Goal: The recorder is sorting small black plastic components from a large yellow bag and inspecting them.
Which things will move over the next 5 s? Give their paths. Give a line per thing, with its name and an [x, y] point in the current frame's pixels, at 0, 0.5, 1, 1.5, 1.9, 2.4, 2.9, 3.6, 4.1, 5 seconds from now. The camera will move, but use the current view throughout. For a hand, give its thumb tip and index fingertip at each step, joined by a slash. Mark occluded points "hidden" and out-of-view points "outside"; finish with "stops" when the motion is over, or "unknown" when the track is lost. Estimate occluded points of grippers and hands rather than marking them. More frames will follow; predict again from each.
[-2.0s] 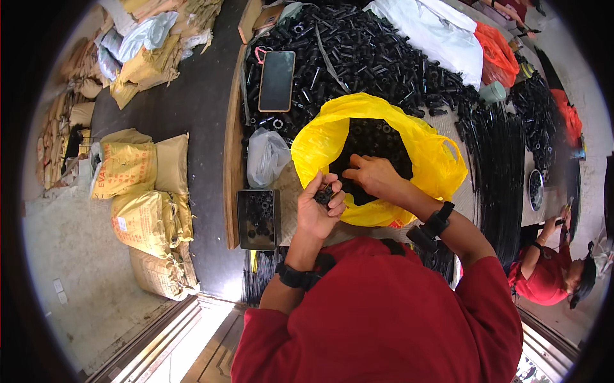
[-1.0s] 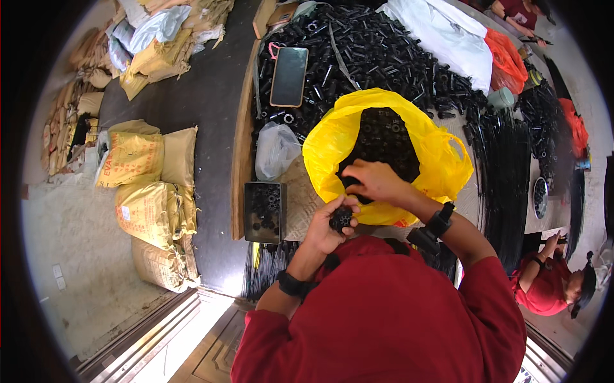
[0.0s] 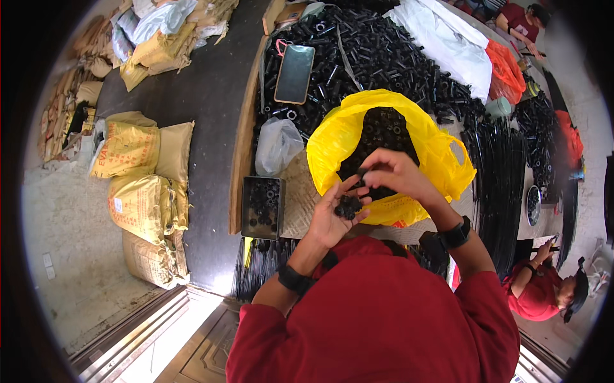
handful of black plastic rings: [348, 207] [343, 207] [354, 206] [348, 205] [336, 201] [342, 201] [335, 202] stops
left hand: [337, 182]/[357, 179] [333, 185]/[349, 189] [345, 185]/[364, 185] [338, 183]/[353, 188] [323, 179]/[338, 185] [327, 181]/[346, 180] [325, 183]/[337, 183] [325, 182]/[342, 182] [326, 182]/[342, 178] [319, 183]/[336, 178]
right hand: [370, 178]/[366, 171] [379, 184]/[373, 171] [396, 149]/[392, 141] [386, 175]/[381, 163] [375, 195]/[366, 180] [375, 172]/[372, 163] [370, 185]/[367, 169] [375, 172]/[377, 164] [362, 167]/[361, 159] [359, 173]/[359, 163]

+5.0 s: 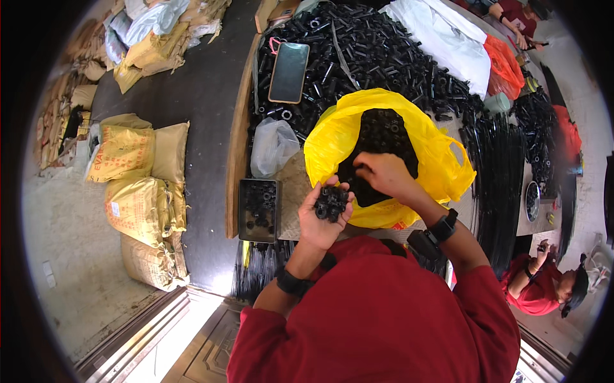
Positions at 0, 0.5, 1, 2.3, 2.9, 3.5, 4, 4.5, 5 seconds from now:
handful of black plastic rings: [331, 203] [320, 207] [329, 203] [336, 201] [289, 208] hidden hidden hidden hidden
left hand: [315, 185]/[332, 180] [304, 189]/[320, 186] [312, 185]/[329, 183] [317, 182]/[336, 178] [266, 197]/[279, 188] [247, 202]/[247, 191] [346, 194]/[361, 185] [329, 167]/[337, 153] [350, 181]/[360, 175]
right hand: [356, 173]/[355, 163] [346, 184]/[347, 178] [362, 175]/[355, 162] [392, 140]/[373, 145] [298, 194]/[281, 187] [365, 155]/[354, 154] [367, 163]/[359, 155] [379, 162]/[373, 151] [377, 163]/[371, 148]

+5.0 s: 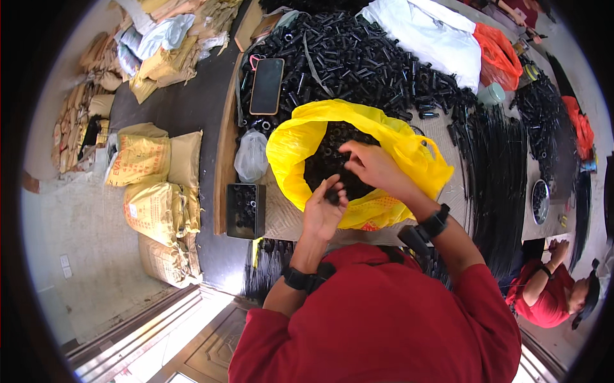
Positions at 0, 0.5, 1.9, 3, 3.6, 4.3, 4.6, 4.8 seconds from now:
handful of black plastic rings: [333, 195] [325, 218] [305, 199] [312, 201] [302, 194] [320, 200] [312, 202] [317, 200]
left hand: [322, 183]/[334, 177] [314, 206]/[324, 199] [293, 182]/[309, 169] [296, 185]/[314, 170] [291, 182]/[302, 174] [306, 180]/[321, 174] [299, 184]/[313, 175] [303, 181]/[318, 171]
right hand: [350, 165]/[343, 150] [343, 170]/[334, 165] [329, 175]/[326, 166] [346, 168]/[340, 159] [350, 201]/[342, 192] [341, 167]/[335, 157] [343, 172]/[339, 162] [338, 161]/[335, 154]

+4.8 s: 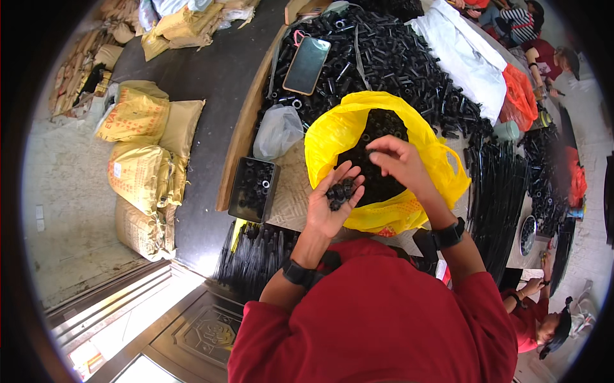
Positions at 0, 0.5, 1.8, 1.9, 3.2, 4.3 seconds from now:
right hand: [372, 158]/[369, 150] [355, 159]/[347, 146] [370, 161]/[364, 153] [367, 162]/[362, 154] [380, 152]/[376, 146] [370, 150]/[366, 137]

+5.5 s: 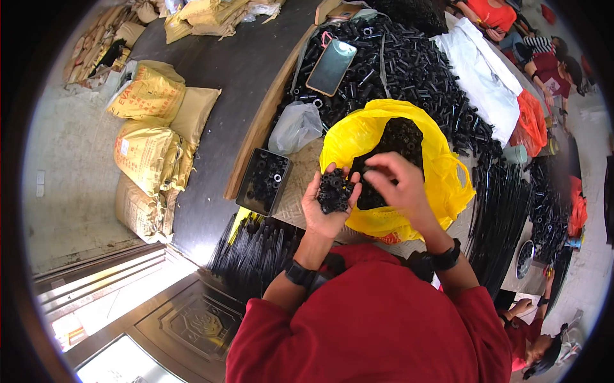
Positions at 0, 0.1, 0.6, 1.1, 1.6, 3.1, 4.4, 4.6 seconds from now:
small translucent plastic bag: [295, 127] [295, 127] [295, 127] [295, 127] [294, 129] hidden [310, 200] [310, 200]
handful of black plastic rings: [334, 191] [332, 192] [299, 199] [291, 201] [284, 211] [310, 149] hidden hidden
left hand: [314, 174]/[331, 167] [314, 174]/[331, 168] [280, 188]/[289, 179] [272, 192]/[280, 182] [263, 203]/[270, 193] [295, 137]/[305, 134] [345, 154]/[349, 142] [364, 175]/[370, 163]
right hand: [370, 176]/[372, 164] [349, 191]/[349, 179] [352, 162]/[344, 156] [345, 129]/[345, 106] [315, 132]/[306, 129] [368, 187]/[364, 180] [407, 151]/[406, 133] [392, 170]/[391, 156]

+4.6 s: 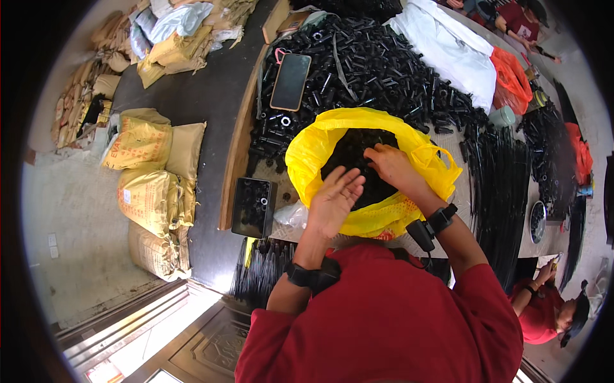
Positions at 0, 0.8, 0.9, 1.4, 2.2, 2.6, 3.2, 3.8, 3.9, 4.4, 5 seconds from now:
right hand: [373, 167]/[368, 154] [362, 151]/[364, 141] [362, 151]/[366, 141] [365, 147]/[369, 134] [352, 151]/[347, 131] [352, 151]/[351, 140] [343, 148]/[338, 133] [353, 175]/[347, 166] [355, 157]/[351, 147] [358, 164]/[358, 152] [337, 161]/[328, 152]

